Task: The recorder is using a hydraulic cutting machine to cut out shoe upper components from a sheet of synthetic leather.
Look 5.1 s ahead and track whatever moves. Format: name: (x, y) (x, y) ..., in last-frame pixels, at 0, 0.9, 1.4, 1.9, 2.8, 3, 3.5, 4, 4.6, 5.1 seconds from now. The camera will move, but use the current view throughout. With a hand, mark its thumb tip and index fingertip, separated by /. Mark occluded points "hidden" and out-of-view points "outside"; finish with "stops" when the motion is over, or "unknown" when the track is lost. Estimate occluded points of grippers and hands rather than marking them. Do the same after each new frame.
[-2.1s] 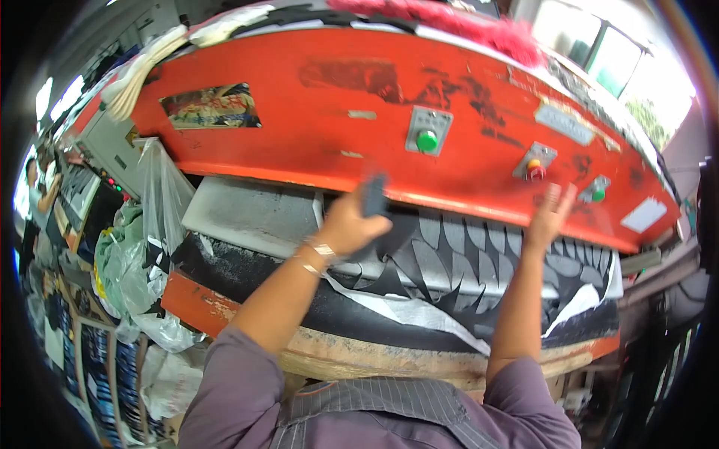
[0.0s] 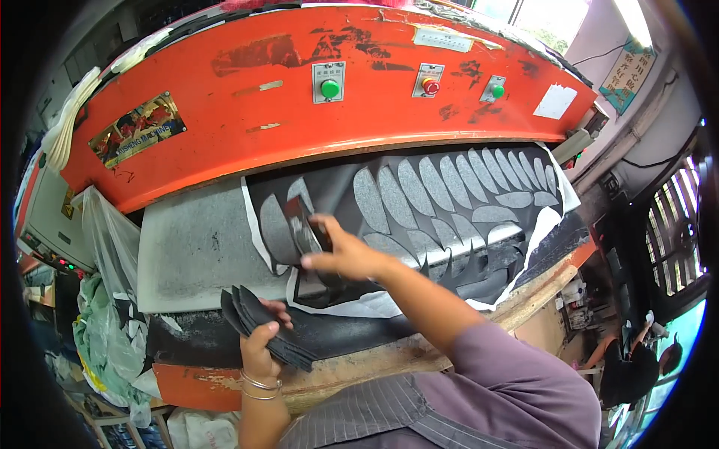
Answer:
curved metal cutting die: (302, 229) (401, 328) (422, 331) (422, 331) (422, 331) (422, 331) (422, 331) (412, 324) (414, 282) (297, 243)
black synthetic leather sheet: (410, 224) (410, 224) (410, 224) (410, 224) (416, 226) (408, 226) (415, 229) (429, 233) (390, 244) (390, 244)
stack of cut leather pieces: (263, 326) (290, 411) hidden hidden hidden hidden hidden hidden hidden hidden
left hand: (278, 329)/(272, 303) (288, 402)/(257, 390) outside outside (258, 209)/(254, 219) (249, 232)/(242, 244) (245, 295)/(236, 308) (378, 262)/(357, 246) (272, 301)/(267, 286) (279, 308)/(277, 291)
right hand: (305, 260)/(312, 222) (428, 352)/(404, 327) (386, 186)/(377, 180) (389, 159)/(386, 155) (492, 196)/(494, 191) (496, 210)/(492, 201) (513, 255)/(511, 242) (424, 357)/(418, 315) (440, 296)/(399, 271) (317, 272)/(297, 242)

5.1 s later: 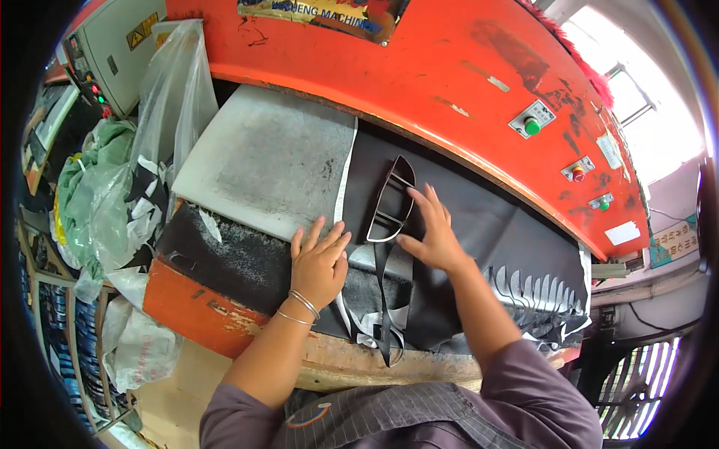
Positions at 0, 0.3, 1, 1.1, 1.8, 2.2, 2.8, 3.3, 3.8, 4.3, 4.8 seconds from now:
curved metal cutting die: (391, 202) (382, 198) (361, 194) (361, 192) hidden hidden (379, 207) (390, 200) (380, 206) hidden hidden
sliding press table with cutting board and wooden handle: (371, 258) (371, 258) (371, 258) (371, 258) (371, 258) (388, 257) (380, 261) (368, 257) stops
left hand: (341, 255)/(346, 237) (342, 257)/(343, 232) (335, 256)/(332, 233) (336, 254)/(332, 231) (567, 242)/(548, 241) (393, 343)/(378, 341) (376, 331)/(362, 325) (342, 250)/(345, 227) (345, 236)/(351, 211) (440, 222)/(438, 211) (472, 281)/(450, 283)
right hand: (397, 240)/(399, 202) (373, 245)/(391, 215) (363, 244)/(376, 212) (364, 246)/(377, 210) (627, 256)/(622, 266) (609, 281)/(612, 272) (389, 264)/(393, 235) (386, 256)/(385, 242) (380, 251)/(389, 220) (576, 244)/(585, 233) (608, 271)/(607, 264)

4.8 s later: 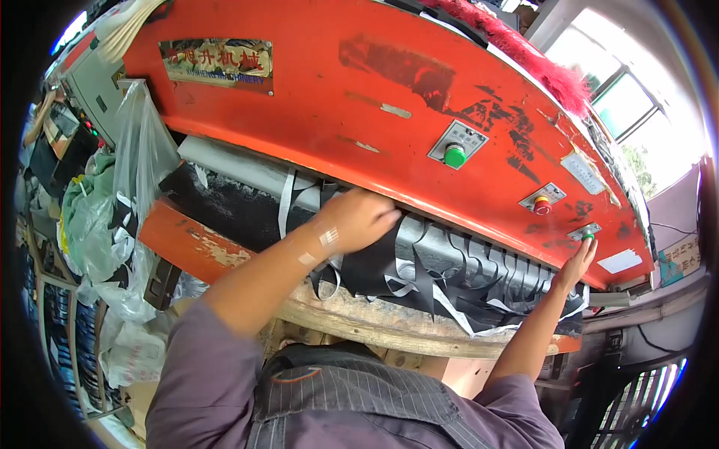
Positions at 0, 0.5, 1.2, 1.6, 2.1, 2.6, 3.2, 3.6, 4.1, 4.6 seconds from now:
curved metal cutting die: hidden hidden (349, 118) (355, 136) (369, 133) (375, 134) (383, 134) (389, 135) (394, 125) (400, 139)
left hand: (395, 219)/(377, 224) (311, 297)/(311, 280) (336, 236)/(341, 222) (350, 182)/(354, 166) (348, 176)/(353, 156) (488, 146)/(471, 153) (312, 305)/(305, 304) (319, 288)/(303, 289) (351, 233)/(364, 216) (362, 195)/(369, 178)
right hand: (592, 241)/(595, 240) (265, 310)/(260, 277) (354, 164)/(371, 150) (365, 205)/(387, 174) (368, 205)/(393, 165) (610, 211)/(610, 225) (383, 221)/(397, 192) (342, 180)/(370, 170) (387, 175)/(400, 165) (372, 208)/(396, 181)

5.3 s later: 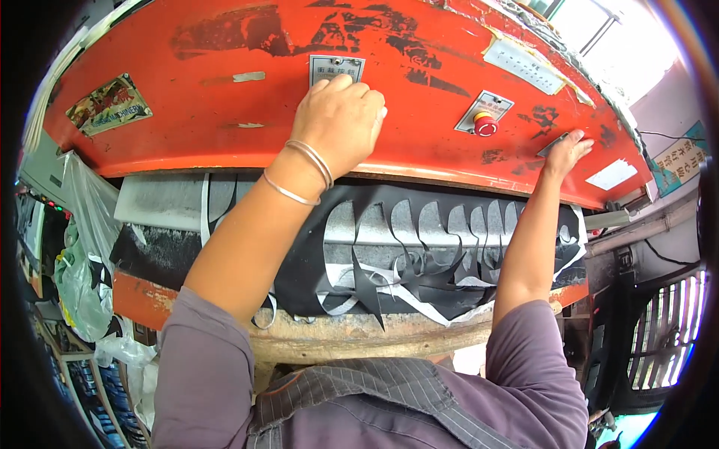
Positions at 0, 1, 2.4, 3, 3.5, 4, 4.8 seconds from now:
curved metal cutting die: hidden (318, 179) (318, 179) (318, 179) (318, 179) (342, 148) (377, 157)
left hand: (379, 109)/(363, 115) (291, 336)/(285, 337) (307, 194)/(304, 169) (316, 264)/(304, 269) (310, 343)/(307, 344) (316, 226)/(320, 226) (324, 233)/(305, 209)
right hand: (577, 130)/(590, 141) (351, 356)/(346, 335) (396, 167)/(422, 137) (431, 259)/(445, 227) (333, 359)/(331, 340) (317, 173)/(343, 157) (362, 185)/(379, 177)

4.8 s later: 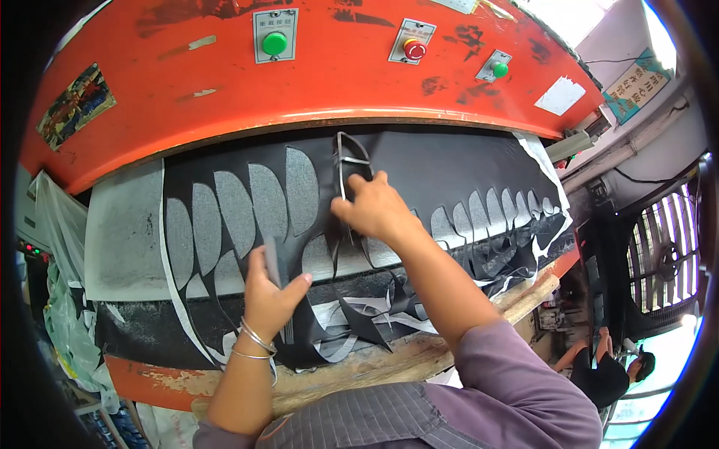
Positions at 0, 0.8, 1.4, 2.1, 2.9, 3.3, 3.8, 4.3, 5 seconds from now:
curved metal cutting die: (353, 180) (349, 190) (345, 209) (345, 209) (345, 209) (369, 187) (388, 180) (384, 186) (382, 203)
stack of cut leather pieces: (275, 281) (342, 286) (317, 274) (349, 314) (356, 367) (326, 280) (362, 212) (364, 218) (309, 143)
sliding press table with cutting board and wooden handle: (337, 281) (337, 281) (337, 281) (337, 281) (359, 270) stops
left hand: (307, 278)/(278, 251) (345, 295)/(331, 268) (329, 281)/(312, 256) (362, 327)/(336, 308) (372, 362)/(349, 350) (336, 283)/(317, 243) (379, 211)/(365, 188) (381, 220)/(369, 194) (315, 151)/(284, 138)
right hand: (337, 209)/(354, 191) (349, 240)/(361, 209) (363, 225)/(377, 177) (481, 243)/(490, 223) (384, 324)/(383, 280) (362, 184)/(376, 153) (406, 222)/(405, 184) (409, 225)/(400, 187) (548, 114)/(572, 110)

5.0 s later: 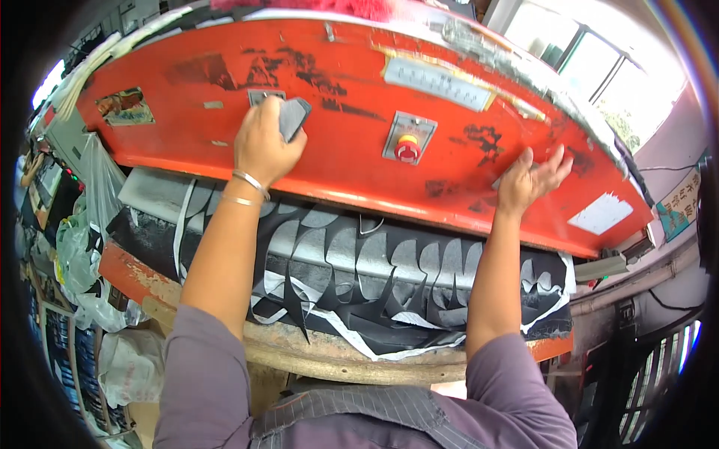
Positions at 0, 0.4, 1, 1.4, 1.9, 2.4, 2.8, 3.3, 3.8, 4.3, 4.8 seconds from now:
curved metal cutting die: (371, 223) (371, 223) (371, 223) (390, 201) (401, 205) (395, 211) (397, 227) (397, 227) (397, 227) (400, 193) (428, 195)
stack of cut leather pieces: (291, 120) (326, 361) (317, 311) (344, 252) (379, 234) (367, 230) (286, 121) (323, 363) (324, 355) (337, 284) (390, 229)
sliding press table with cutting board and wooden handle: (331, 281) (333, 286) (337, 276) (337, 276) (337, 276) (337, 276) (337, 276) (338, 276) (334, 270) (358, 274) (358, 274)
left hand: (294, 126)/(277, 111) (327, 370)/(319, 349) (325, 323)/(316, 301) (350, 263)/(347, 239) (381, 247)/(380, 216) (373, 238)/(372, 217) (288, 127)/(272, 116) (320, 371)/(312, 349) (324, 362)/(314, 343) (358, 293)/(354, 281) (405, 229)/(402, 208)
right hand: (526, 154)/(558, 154) (351, 381)/(350, 353) (349, 297)/(366, 277) (384, 207)/(401, 193) (397, 254)/(406, 220) (397, 255)/(403, 216) (540, 158)/(571, 155) (350, 378)/(356, 349) (355, 364)/(367, 345) (395, 206)/(407, 195) (419, 249)/(426, 212)

